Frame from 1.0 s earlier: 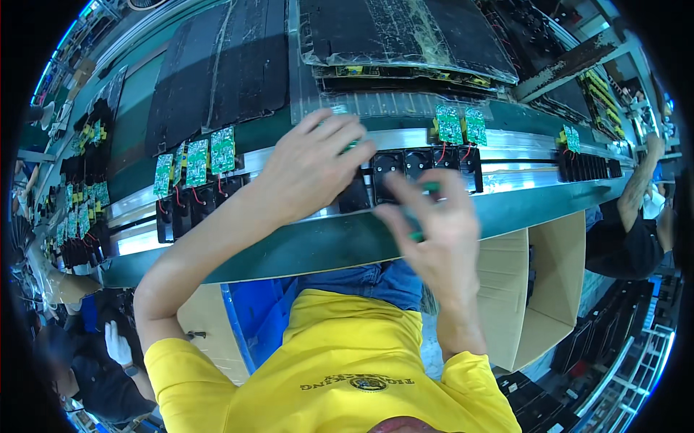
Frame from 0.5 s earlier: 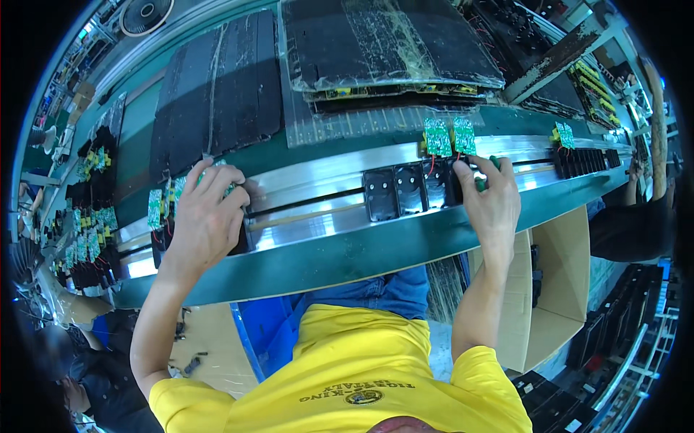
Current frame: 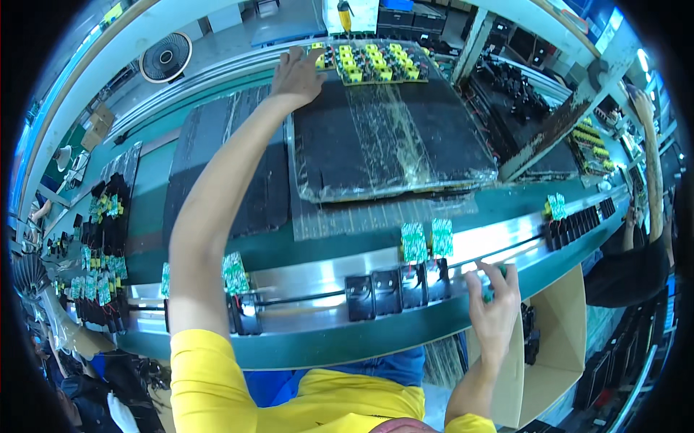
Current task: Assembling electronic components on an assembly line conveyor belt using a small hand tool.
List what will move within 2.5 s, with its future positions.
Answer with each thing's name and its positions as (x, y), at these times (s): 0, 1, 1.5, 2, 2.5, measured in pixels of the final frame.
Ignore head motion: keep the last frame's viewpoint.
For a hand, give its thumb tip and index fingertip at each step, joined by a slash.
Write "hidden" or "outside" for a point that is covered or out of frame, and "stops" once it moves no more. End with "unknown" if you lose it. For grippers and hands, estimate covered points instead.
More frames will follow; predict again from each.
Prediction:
small green-handled tool: (491, 284) (433, 291) (466, 311) (401, 312) hidden
circuit board with capacitors and wires: (311, 57) (372, 274) (351, 325) (310, 279) (321, 268)
left hand: (318, 75)/(315, 60) (362, 297)/(399, 218) (380, 326)/(385, 308) (331, 288)/(325, 285) (336, 278)/(332, 274)
right hand: (470, 276)/(477, 266) (385, 293)/(384, 271) (386, 321)/(402, 310) (375, 315)/(380, 303) unknown

